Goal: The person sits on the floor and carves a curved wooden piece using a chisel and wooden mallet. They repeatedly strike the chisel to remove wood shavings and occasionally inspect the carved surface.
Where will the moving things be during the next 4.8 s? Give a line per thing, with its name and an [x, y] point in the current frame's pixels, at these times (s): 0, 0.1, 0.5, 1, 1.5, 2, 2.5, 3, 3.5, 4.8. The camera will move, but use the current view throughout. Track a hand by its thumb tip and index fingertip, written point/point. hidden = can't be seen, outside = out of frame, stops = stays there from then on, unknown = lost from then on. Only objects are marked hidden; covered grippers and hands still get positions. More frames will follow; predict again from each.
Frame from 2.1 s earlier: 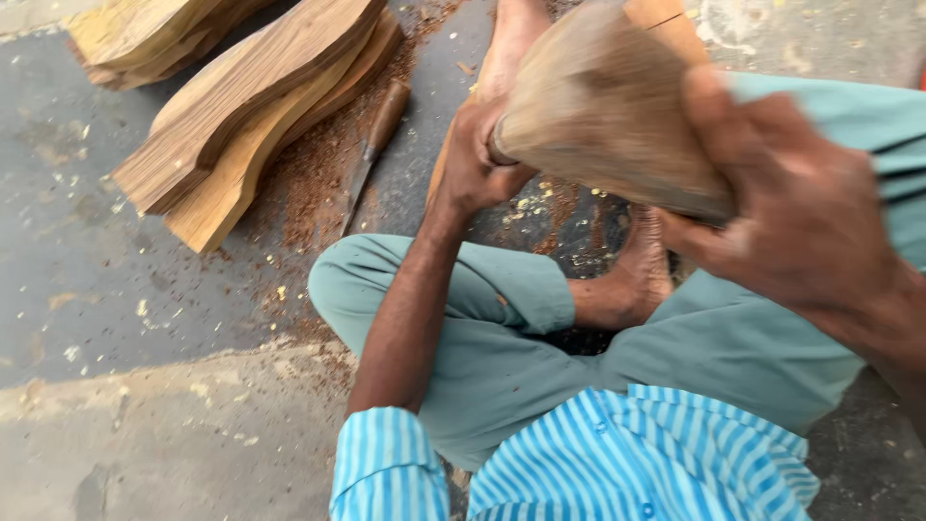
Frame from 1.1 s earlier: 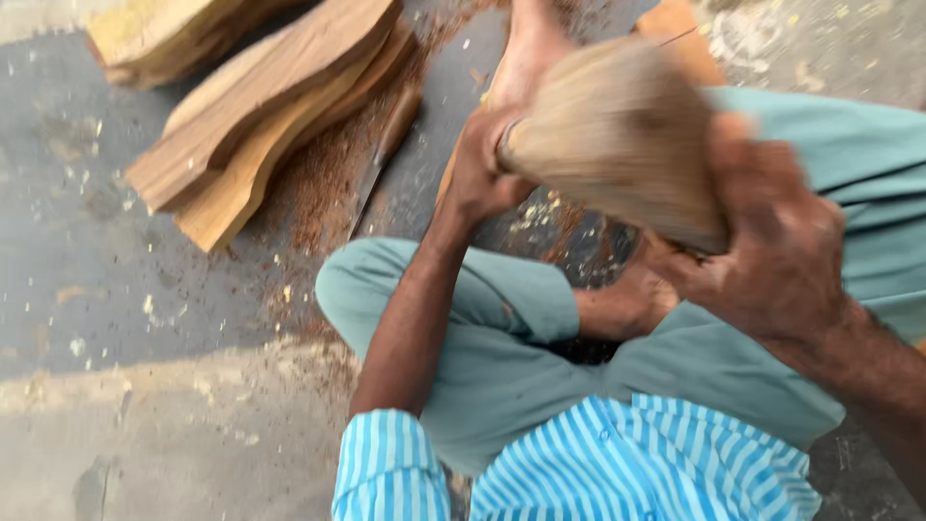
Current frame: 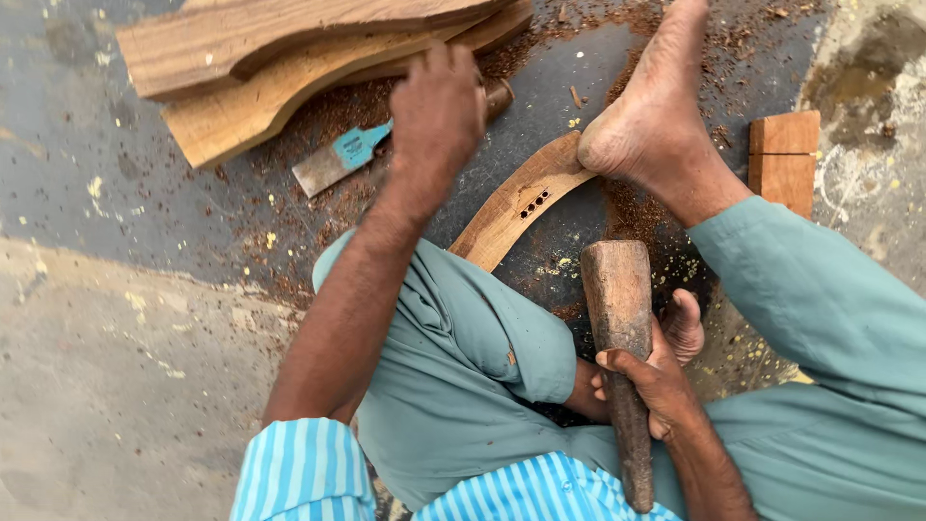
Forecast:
wooden mallet: [621, 340] [623, 338] [626, 332] [627, 328] [627, 328] [627, 326] [632, 332] outside outside [698, 299]
narrow chisel with round wooden handle: [489, 101] [447, 132] [559, 108] [594, 177] [587, 178] [586, 182] [573, 168] [572, 159] [582, 193] [604, 181]
left hand: [472, 110]/[452, 76] [459, 124]/[457, 93] [573, 141]/[566, 87] [634, 200]/[636, 153] [627, 203]/[610, 183] [622, 202]/[610, 186] [624, 204]/[616, 175] [616, 198]/[611, 176] [610, 222]/[603, 197] [655, 202]/[641, 180]
right hand: [605, 355]/[623, 310] [606, 353]/[622, 310] [610, 345]/[626, 297] [609, 344]/[629, 294] [608, 345]/[629, 295] [608, 344]/[633, 293] [616, 350]/[638, 294] [829, 379]/[878, 356] [752, 320]/[890, 213] [668, 323]/[692, 268]

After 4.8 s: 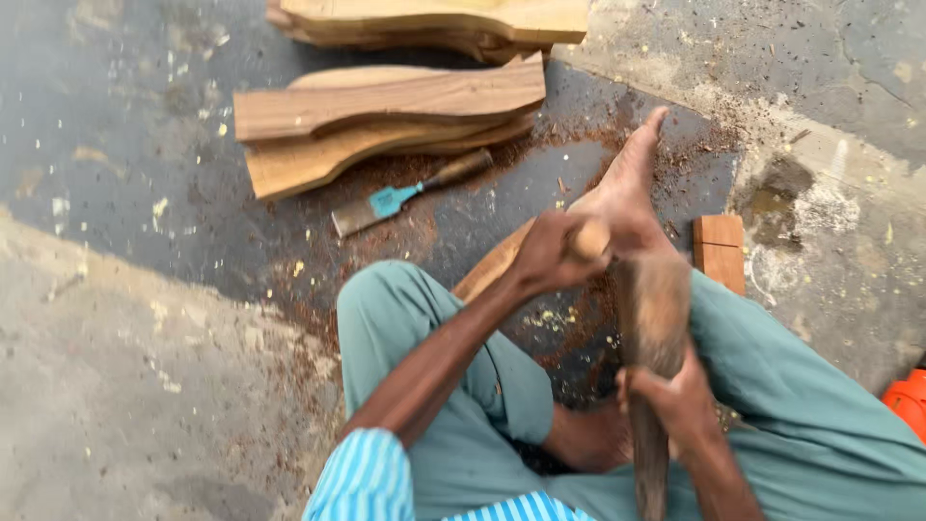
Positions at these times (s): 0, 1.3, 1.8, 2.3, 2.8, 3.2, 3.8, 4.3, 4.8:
wooden mallet: [654, 355] [595, 373] [625, 370] [697, 349] [705, 298] [629, 270] [682, 328] [683, 333] [783, 278]
narrow chisel with round wooden handle: [576, 246] [525, 238] [528, 233] [534, 239] [569, 275] [537, 245] [539, 227] [545, 226] [574, 254]
left hand: [613, 262]/[603, 247] [559, 242]/[547, 232] [561, 247]/[555, 232] [567, 249]/[560, 233] [592, 289]/[596, 266] [586, 277]/[584, 257] [572, 239]/[559, 227] [577, 241]/[565, 227] [595, 272]/[590, 257]
right hand: [630, 372]/[650, 330] [580, 397]/[600, 343] [603, 399]/[624, 350] [654, 404]/[680, 335] [646, 352]/[701, 280] [648, 363]/[697, 253] [652, 389]/[742, 298] [644, 384]/[744, 297] [676, 333]/[767, 244]

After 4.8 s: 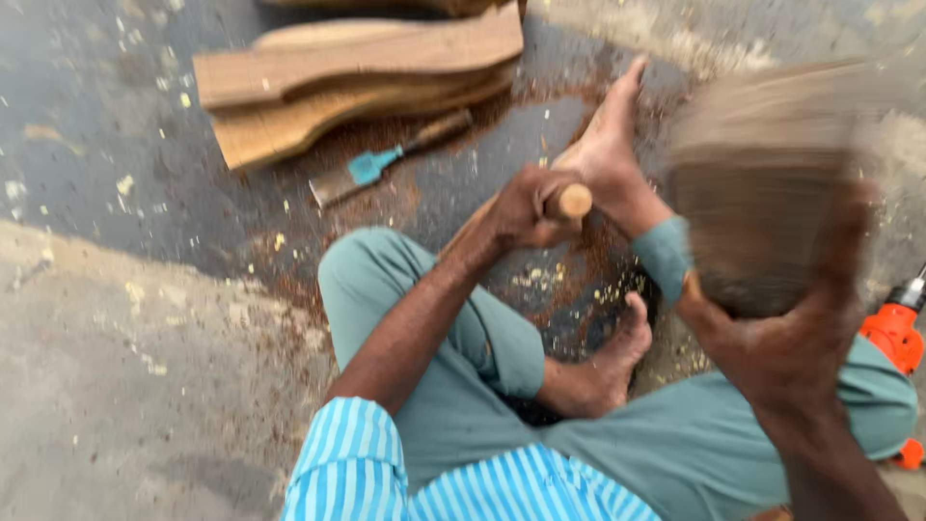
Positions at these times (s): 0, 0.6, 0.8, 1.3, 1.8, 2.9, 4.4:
wooden mallet: [764, 203] [688, 223] [659, 256] [700, 252] [819, 255] [665, 261] [552, 140]
narrow chisel with round wooden handle: [557, 204] [530, 223] [527, 189] [549, 196] [536, 204] [505, 128] [500, 180]
left hand: [579, 221]/[574, 205] [561, 232]/[557, 212] [555, 203]/[551, 188] [574, 208]/[568, 193] [567, 218]/[564, 197] [538, 153]/[506, 118] [535, 175]/[530, 162]
right hand: [661, 270]/[748, 168] [639, 295]/[744, 186] [636, 318]/[724, 227] [654, 317]/[758, 231] [718, 325]/[773, 307] [636, 319]/[729, 233] [593, 220]/[582, 87]

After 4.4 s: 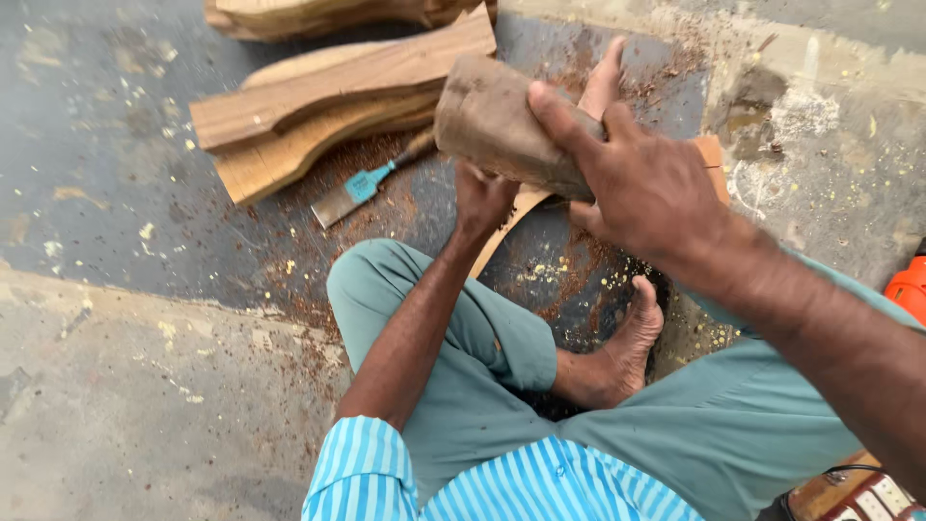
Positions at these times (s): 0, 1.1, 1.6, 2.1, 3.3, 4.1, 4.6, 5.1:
wooden mallet: [521, 133] [642, 247] [642, 219] [547, 116] [651, 290] [659, 300] [666, 291] [826, 227]
narrow chisel with round wooden handle: [489, 177] [473, 148] [447, 160] [493, 169] [497, 182] [500, 188] [490, 194] [553, 203]
left hand: [523, 167]/[517, 155] [499, 114]/[491, 118] [455, 135]/[447, 138] [531, 149]/[522, 146] [522, 172]/[508, 175] [537, 185]/[521, 186] [534, 183]/[521, 186] [585, 201]/[569, 194]
right hand: [575, 206]/[540, 77] [634, 306]/[687, 197] [637, 290]/[693, 175] [580, 199]/[588, 39] [632, 336]/[687, 249] [636, 346]/[684, 258] [644, 345]/[693, 254] [680, 280]/[744, 229]

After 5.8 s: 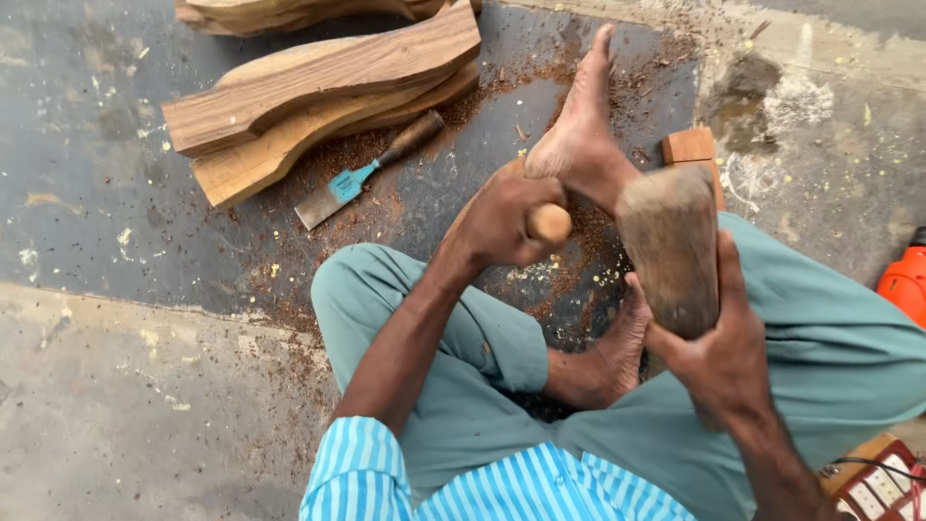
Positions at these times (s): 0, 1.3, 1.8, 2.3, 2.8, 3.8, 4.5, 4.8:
wooden mallet: [676, 268] [689, 248] [704, 97] [584, 150] [623, 311] [633, 285] [547, 153] [644, 191]
narrow chisel with round wooden handle: [534, 221] [510, 145] [516, 159] [477, 177] [470, 163] [494, 186] [504, 198] [515, 179]
left hand: [554, 224]/[542, 210] [545, 141]/[532, 131] [548, 160]/[536, 147] [499, 187]/[495, 162] [501, 144]/[494, 136] [542, 188]/[523, 191] [555, 204]/[541, 195] [572, 172]/[552, 143]
right hand: [639, 316]/[734, 229] [636, 298]/[716, 208] [613, 185]/[669, 47] [608, 249]/[636, 109] [606, 342]/[626, 275] [618, 340]/[641, 261] [608, 242]/[607, 133] [601, 184]/[671, 62]

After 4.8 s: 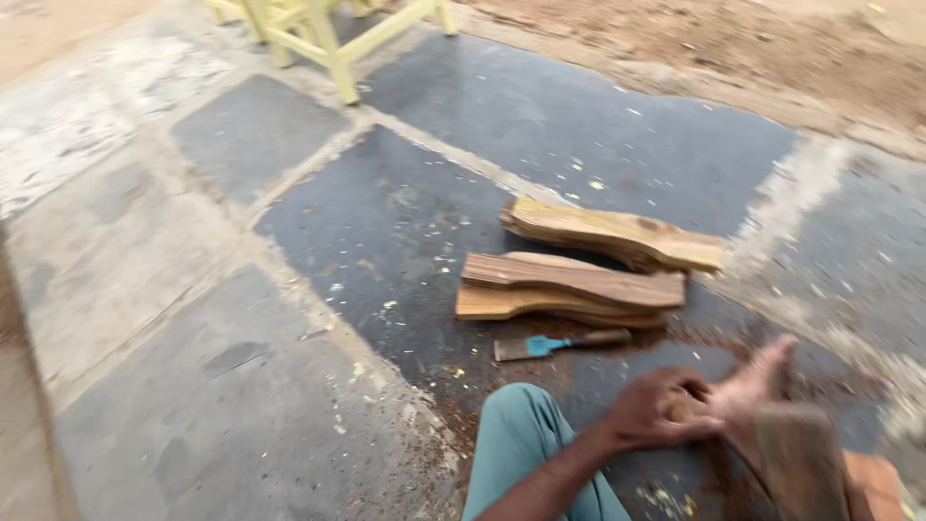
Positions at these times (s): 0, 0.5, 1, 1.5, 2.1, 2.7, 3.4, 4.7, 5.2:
wooden mallet: [799, 463] [773, 511] outside outside outside outside outside [718, 404] [736, 397]
narrow chisel with round wooden handle: [677, 410] [661, 418] [590, 436] [688, 348] [630, 425] [656, 457] [641, 415] [671, 429] [676, 420]
left hand: [731, 425]/[717, 398] [692, 427]/[689, 436] [583, 439]/[614, 444] [722, 369]/[703, 332] [656, 425]/[641, 429] [678, 445]/[667, 448] [663, 414]/[658, 410] [704, 427]/[699, 415] [720, 427]/[710, 408]
right hand: [758, 440]/[832, 375] [691, 405]/[732, 345] unknown

